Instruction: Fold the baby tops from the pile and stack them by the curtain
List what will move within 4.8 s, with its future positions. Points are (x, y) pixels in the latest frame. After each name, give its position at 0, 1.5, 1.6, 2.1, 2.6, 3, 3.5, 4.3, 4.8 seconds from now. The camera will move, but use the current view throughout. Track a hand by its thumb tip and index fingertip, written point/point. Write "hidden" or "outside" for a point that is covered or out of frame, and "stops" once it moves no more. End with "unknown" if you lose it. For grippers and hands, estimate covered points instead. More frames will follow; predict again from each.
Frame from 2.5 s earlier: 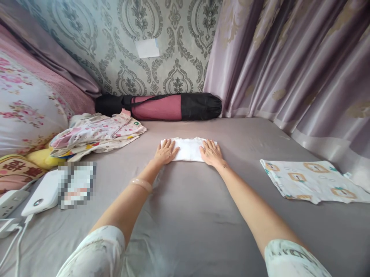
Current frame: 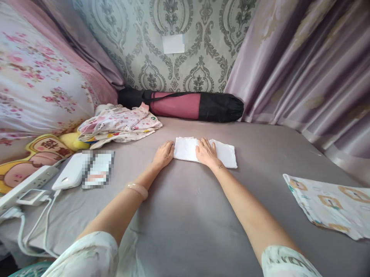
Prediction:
left hand: (173, 147)/(175, 143) (160, 147)/(162, 141) (160, 146)/(162, 141) (165, 145)/(169, 141) (169, 146)/(172, 142) (182, 143)/(185, 137) (194, 150)/(193, 143) (202, 149)/(200, 144) (197, 148)/(194, 142)
right hand: (197, 147)/(199, 141) (174, 145)/(177, 139) (171, 147)/(175, 140) (177, 144)/(180, 138) (184, 146)/(185, 140) (200, 145)/(201, 138) (198, 149)/(198, 142) (205, 149)/(205, 142) (210, 149)/(212, 143)

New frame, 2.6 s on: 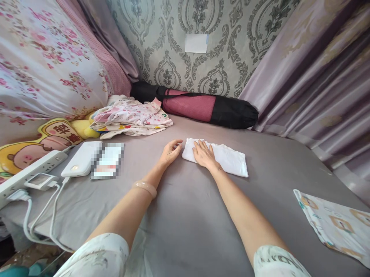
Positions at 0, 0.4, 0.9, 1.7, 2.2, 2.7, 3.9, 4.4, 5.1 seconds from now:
white baby top: (215, 157) (215, 157) (215, 157) (215, 157) (215, 157) (215, 157) (214, 156) (214, 156) (224, 147)
left hand: (181, 146)/(184, 142) (195, 145)/(198, 139) (205, 153)/(204, 146) (213, 154)/(211, 147) (208, 152)/(205, 145) (202, 149)/(199, 142) (194, 144)/(193, 141) (195, 144)/(196, 142) (196, 135)/(198, 133)
right hand: (195, 148)/(196, 142) (212, 149)/(213, 142) (210, 152)/(209, 146) (217, 153)/(216, 147) (222, 154)/(222, 149) (229, 156)/(232, 150) (234, 158)/(233, 154) (235, 156)/(234, 153) (253, 154)/(248, 150)

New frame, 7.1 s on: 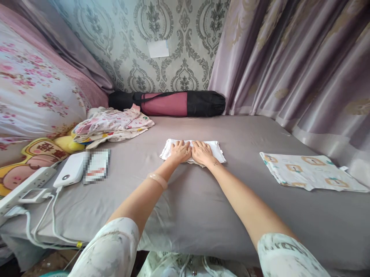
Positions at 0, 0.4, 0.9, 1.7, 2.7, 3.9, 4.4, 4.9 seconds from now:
left hand: (190, 148)/(189, 145) (189, 148)/(188, 143) (180, 147)/(178, 143) (181, 147)/(180, 140) (186, 149)/(184, 144) (175, 150)/(175, 145) (168, 150)/(169, 144) (166, 149)/(167, 145)
right hand: (192, 148)/(191, 143) (193, 147)/(194, 143) (203, 148)/(207, 143) (204, 146)/(204, 141) unknown

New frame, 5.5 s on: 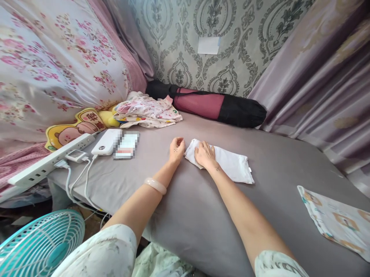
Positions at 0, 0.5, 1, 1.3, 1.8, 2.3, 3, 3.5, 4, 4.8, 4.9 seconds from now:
left hand: (183, 141)/(184, 139) (183, 142)/(183, 140) (183, 143)/(183, 140) (183, 144)/(183, 141) (184, 145)/(184, 141) (184, 145)/(185, 141) (189, 147)/(191, 144) (187, 147)/(188, 144) (189, 147)/(188, 148) (196, 150)/(192, 149) (197, 150)/(192, 149)
right hand: (197, 148)/(198, 144) (191, 146)/(194, 141) (206, 151)/(208, 147) (209, 151)/(211, 146) (214, 153)/(217, 148) (222, 157)/(224, 152) (234, 161)/(236, 155) (240, 161)/(239, 155) unknown

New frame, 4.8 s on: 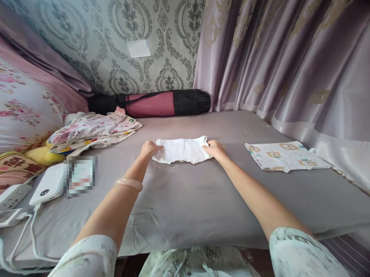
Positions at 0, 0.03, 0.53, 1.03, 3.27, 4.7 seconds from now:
white baby top: (183, 150) (183, 150) (196, 149) (255, 149) (281, 155) (245, 144)
left hand: (162, 149)/(158, 150) (163, 149)/(159, 150) (177, 139)/(174, 140) (228, 141)/(224, 143) (256, 154)/(250, 149) (253, 161)/(244, 150)
right hand: (204, 146)/(205, 148) (204, 146)/(205, 147) (221, 144)/(222, 147) (283, 141)/(285, 143) (315, 151)/(312, 148) (269, 149)/(267, 145)

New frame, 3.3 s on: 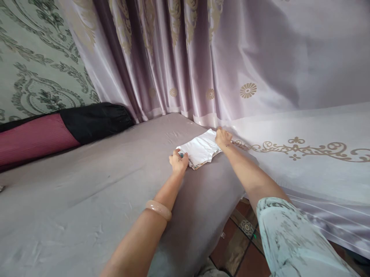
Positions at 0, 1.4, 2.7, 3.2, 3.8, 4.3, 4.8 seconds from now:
white baby top: (200, 148) (170, 151) stops
left hand: (185, 154)/(180, 150) (184, 162)/(176, 153) outside outside outside outside outside
right hand: (219, 134)/(218, 131) (193, 144)/(193, 140) unknown

